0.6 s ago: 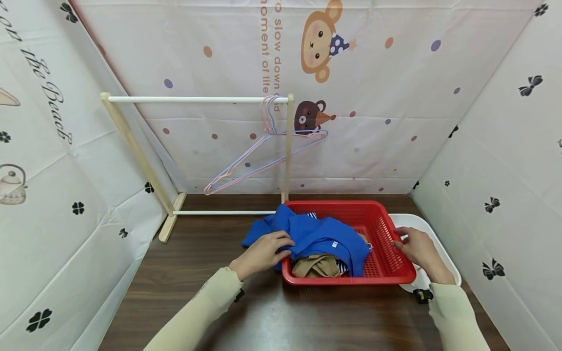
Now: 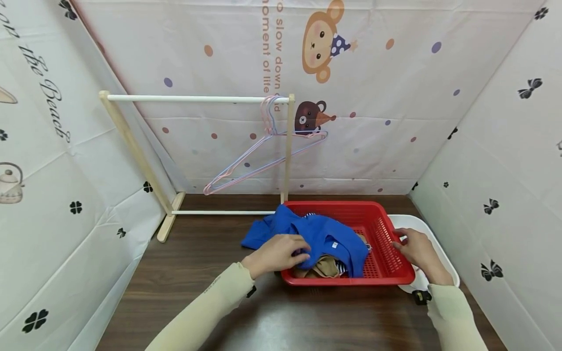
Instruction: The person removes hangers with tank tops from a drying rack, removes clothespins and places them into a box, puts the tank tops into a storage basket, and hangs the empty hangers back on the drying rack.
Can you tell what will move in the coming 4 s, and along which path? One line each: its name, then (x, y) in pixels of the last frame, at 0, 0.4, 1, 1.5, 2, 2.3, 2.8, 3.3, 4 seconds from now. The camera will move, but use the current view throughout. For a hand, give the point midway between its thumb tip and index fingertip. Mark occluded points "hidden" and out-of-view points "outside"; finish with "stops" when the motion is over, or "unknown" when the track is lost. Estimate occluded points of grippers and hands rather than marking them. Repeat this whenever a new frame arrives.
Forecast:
blue tank top: (313, 236) (314, 239) (314, 240) (320, 241) (322, 241) (319, 241) (318, 241) (317, 239) (329, 242)
left hand: (310, 257) (276, 235) (272, 229) (305, 216) (311, 237) (287, 228) (281, 235) (281, 226) (315, 228)

